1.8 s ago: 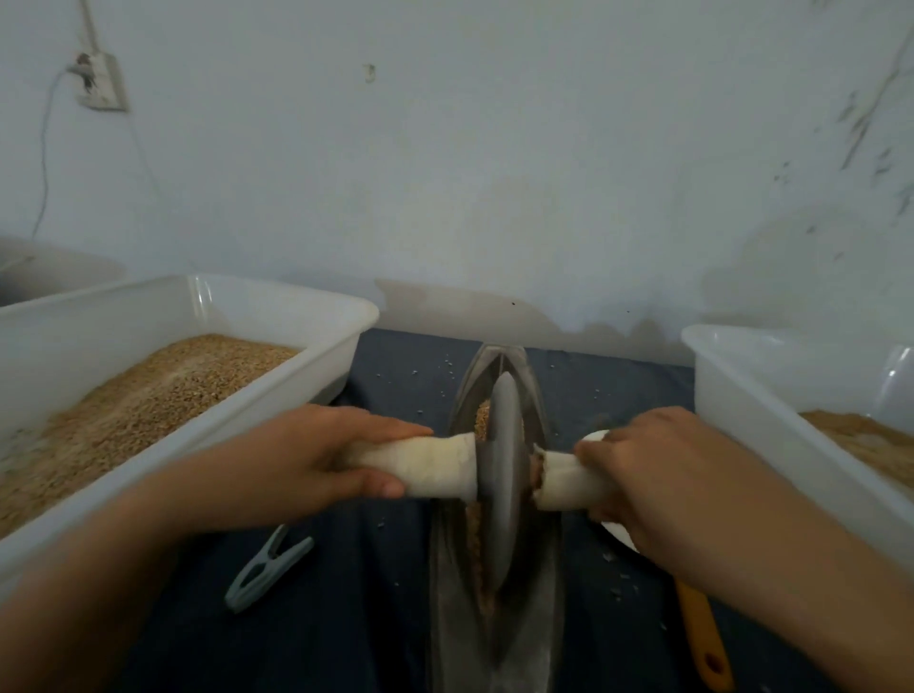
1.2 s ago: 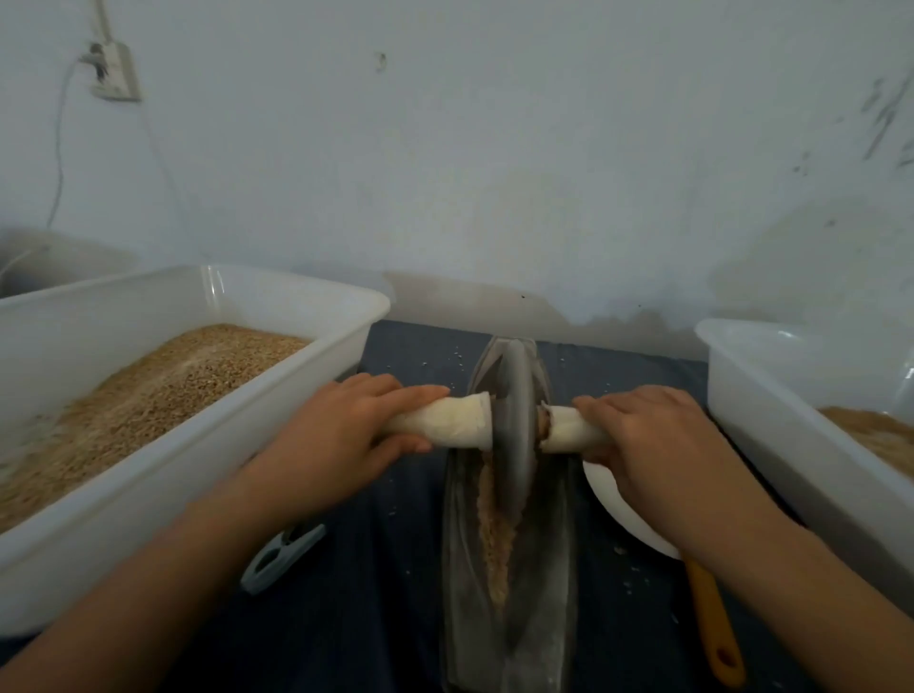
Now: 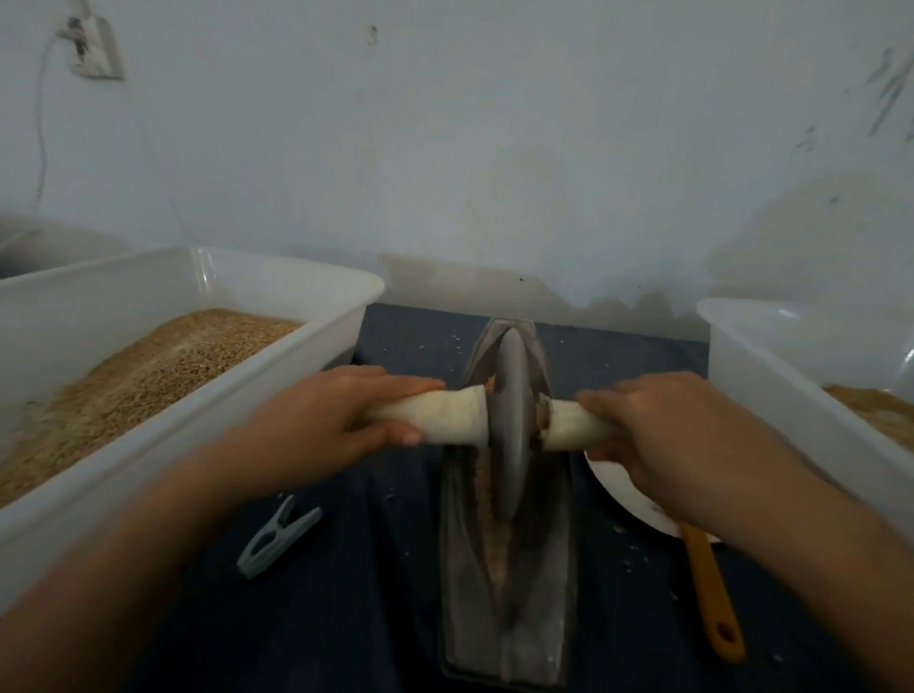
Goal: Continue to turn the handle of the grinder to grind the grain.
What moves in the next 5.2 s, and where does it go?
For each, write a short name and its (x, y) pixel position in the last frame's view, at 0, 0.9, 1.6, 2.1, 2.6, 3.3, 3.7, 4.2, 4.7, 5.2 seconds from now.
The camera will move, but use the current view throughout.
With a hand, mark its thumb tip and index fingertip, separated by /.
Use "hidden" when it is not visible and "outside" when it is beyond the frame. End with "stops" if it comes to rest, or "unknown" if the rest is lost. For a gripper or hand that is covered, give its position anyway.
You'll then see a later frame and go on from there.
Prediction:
metal grinding wheel with white handles: (511, 421) (515, 401) (512, 400) (510, 427) (518, 469) (517, 468) (515, 402) (509, 427) (512, 461) (515, 409)
left hand: (425, 436)/(460, 378) (429, 414)/(452, 349) (429, 414)/(452, 352) (424, 440)/(460, 382) (415, 471)/(458, 405) (402, 474)/(455, 417) (431, 416)/(454, 352) (424, 440)/(457, 380) (407, 471)/(454, 416) (431, 420)/(458, 354)
right hand: (561, 420)/(538, 377) (564, 402)/(543, 352) (569, 403)/(546, 343) (559, 431)/(540, 394) (576, 490)/(552, 425) (571, 487)/(545, 423) (563, 403)/(543, 348) (556, 431)/(538, 389) (569, 473)/(550, 423) (564, 412)/(540, 363)

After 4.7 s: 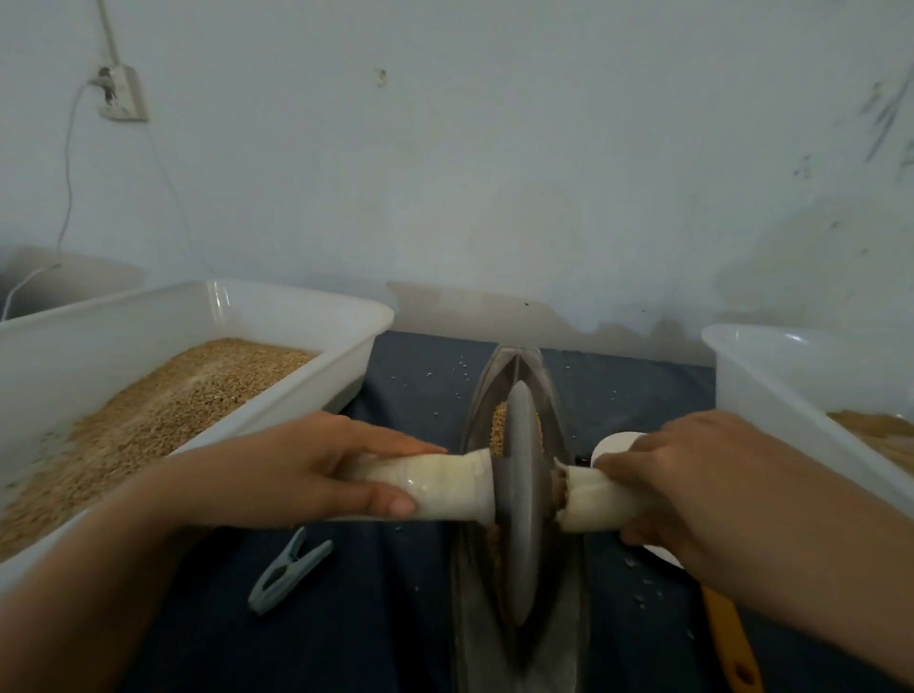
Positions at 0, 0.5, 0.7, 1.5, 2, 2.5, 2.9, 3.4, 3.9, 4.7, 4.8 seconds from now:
metal grinding wheel with white handles: (521, 494) (523, 439) (521, 493) (514, 491) (523, 466) (522, 424) (518, 502) (524, 458) (511, 433) (524, 428) (523, 443)
left hand: (418, 505)/(464, 448) (440, 451)/(467, 385) (420, 504)/(464, 441) (418, 504)/(465, 449) (429, 479)/(468, 415) (440, 432)/(456, 372) (410, 515)/(465, 456) (437, 472)/(473, 414) (432, 447)/(450, 392) (439, 435)/(458, 375) (436, 452)/(467, 398)
right hand: (579, 506)/(559, 454) (572, 442)/(547, 393) (575, 502)/(556, 449) (565, 500)/(545, 438) (571, 469)/(543, 422) (573, 428)/(551, 368) (571, 520)/(548, 458) (565, 466)/(538, 415) (567, 445)/(543, 383) (570, 432)/(550, 372) (561, 446)/(537, 390)

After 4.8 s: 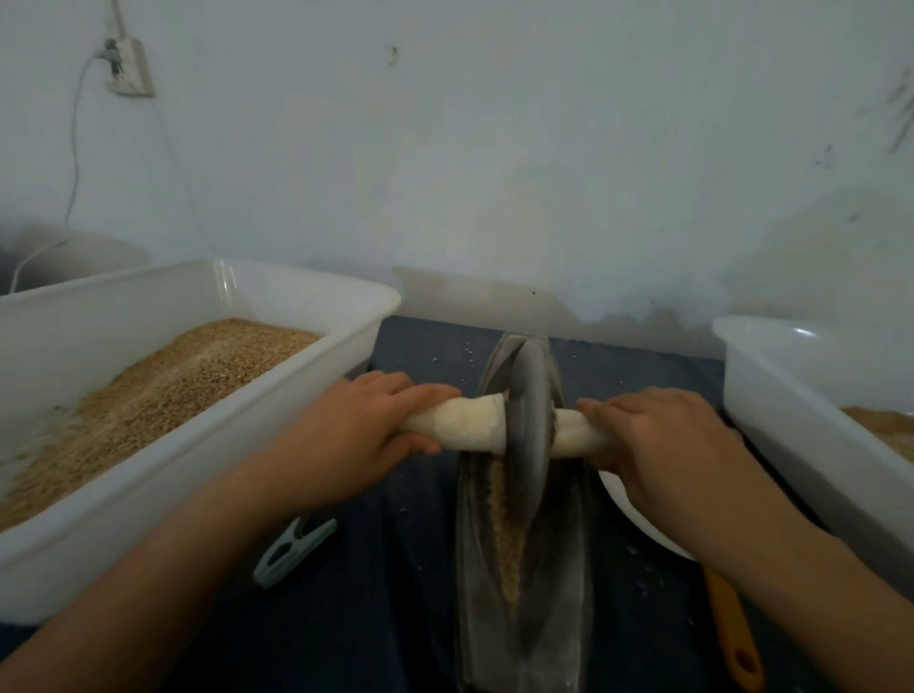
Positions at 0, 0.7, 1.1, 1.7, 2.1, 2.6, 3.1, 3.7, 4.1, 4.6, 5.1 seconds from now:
metal grinding wheel with white handles: (530, 429) (532, 425) (530, 457) (532, 484) (529, 414) (527, 444) (520, 480) (525, 460) (530, 418) (538, 469) (530, 459)
left hand: (442, 435)/(474, 382) (445, 434)/(469, 373) (445, 462)/(480, 412) (425, 493)/(475, 441) (452, 431)/(465, 368) (447, 460)/(476, 398) (415, 484)/(467, 431) (431, 471)/(456, 442) (447, 428)/(462, 372) (445, 474)/(475, 428) (438, 473)/(473, 421)
right hand: (568, 433)/(545, 376) (576, 431)/(551, 371) (570, 469)/(551, 420) (573, 508)/(550, 439) (571, 425)/(556, 365) (565, 453)/(539, 397) (568, 500)/(541, 432) (567, 464)/(542, 416) (570, 421)/(549, 368) (586, 495)/(568, 444) (577, 469)/(552, 423)

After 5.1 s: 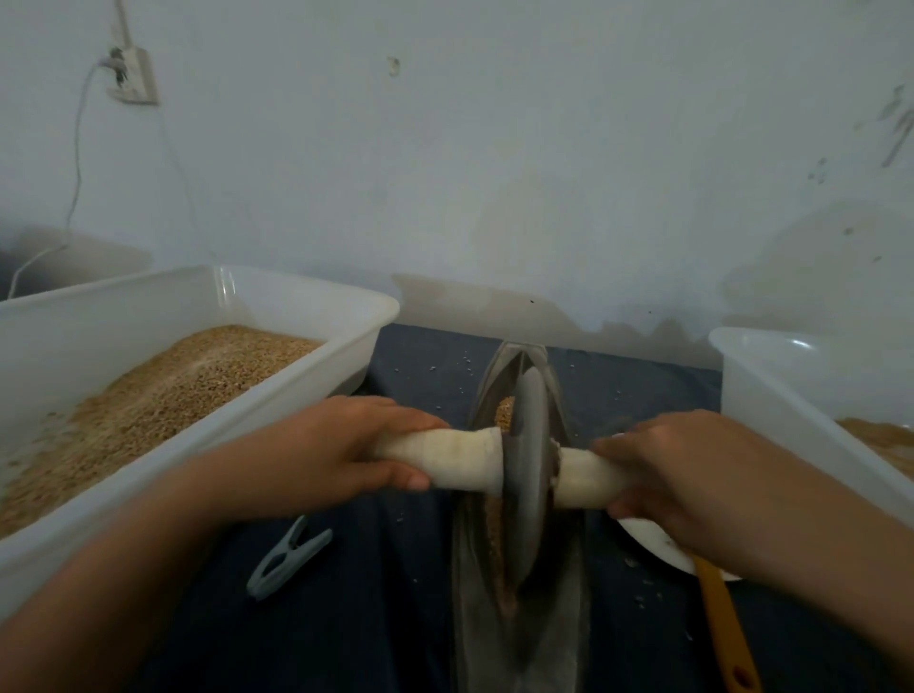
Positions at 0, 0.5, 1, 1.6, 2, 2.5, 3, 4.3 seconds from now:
metal grinding wheel with white handles: (527, 470) (525, 423) (529, 453) (533, 480) (526, 437) (524, 426) (534, 484) (524, 468)
left hand: (434, 483)/(471, 431) (442, 439)/(460, 378) (442, 462)/(473, 406) (431, 487)/(474, 427) (440, 445)/(467, 387) (440, 439)/(460, 377) (429, 490)/(474, 424) (426, 483)/(468, 421)
right hand: (574, 480)/(549, 433) (572, 428)/(552, 372) (574, 454)/(553, 423) (583, 496)/(560, 456) (569, 444)/(548, 405) (578, 428)/(553, 385) (583, 507)/(563, 441) (575, 478)/(556, 435)

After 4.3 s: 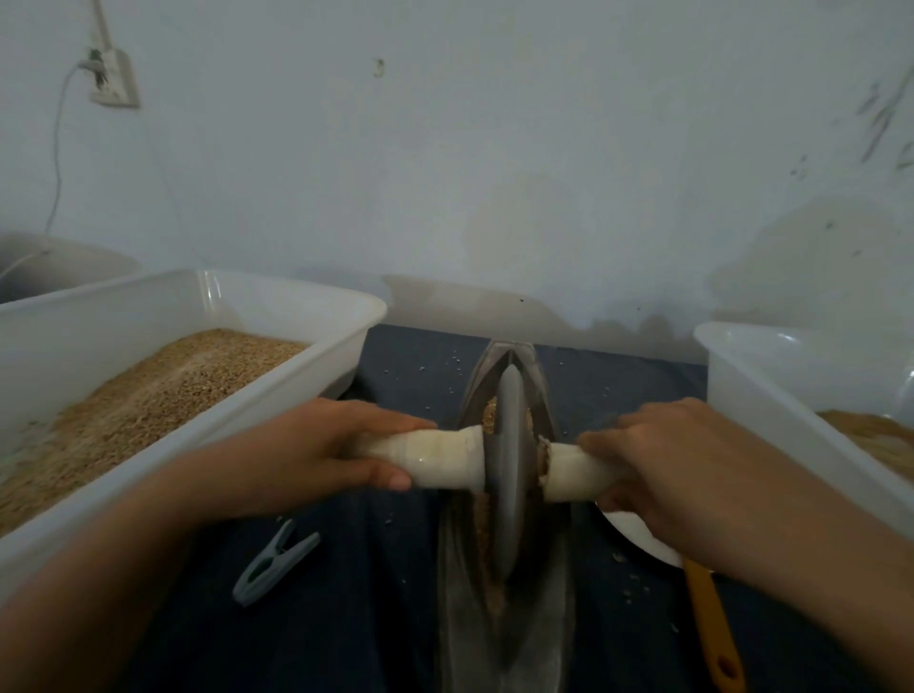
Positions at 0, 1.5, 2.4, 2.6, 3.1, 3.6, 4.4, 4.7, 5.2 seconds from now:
metal grinding wheel with white handles: (510, 467) (513, 490) (519, 465) (507, 421) (514, 470) (512, 460) (518, 480) (514, 436) (524, 495)
left hand: (411, 485)/(453, 422) (404, 507)/(457, 437) (427, 474)/(461, 409) (429, 437)/(447, 373) (422, 486)/(458, 422) (423, 480)/(455, 413) (417, 496)/(460, 418) (430, 449)/(455, 381) (416, 501)/(461, 425)
right hand: (561, 476)/(541, 433) (564, 505)/(542, 448) (571, 463)/(546, 443) (565, 419)/(540, 364) (569, 470)/(546, 434) (563, 467)/(544, 434) (569, 489)/(548, 447) (571, 436)/(537, 398) (573, 505)/(544, 456)

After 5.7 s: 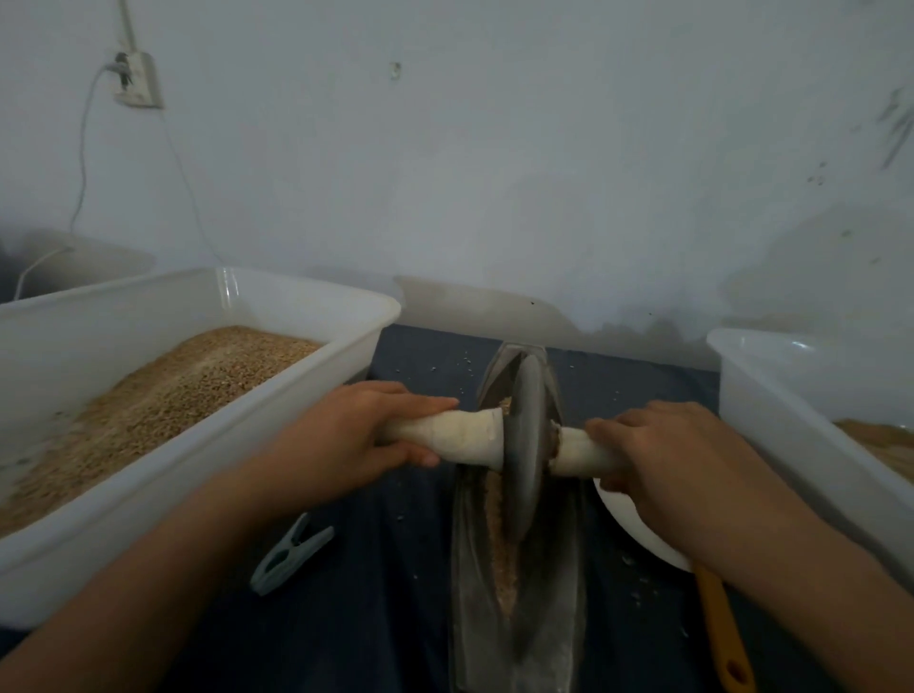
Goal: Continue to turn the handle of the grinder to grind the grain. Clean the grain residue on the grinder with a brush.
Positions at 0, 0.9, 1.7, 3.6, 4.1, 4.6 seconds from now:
metal grinding wheel with white handles: (526, 446) (517, 479) (530, 486) (523, 416) stops
orange-handled brush: (708, 586) (708, 586) (708, 586) (708, 586) (693, 507) (660, 339)
left hand: (441, 458)/(472, 395) (419, 500)/(464, 439) (429, 492)/(472, 430) (445, 433)/(460, 373) stops
right hand: (572, 453)/(549, 410) (571, 492)/(544, 437) (581, 500)/(559, 453) (594, 432)/(580, 352) unknown

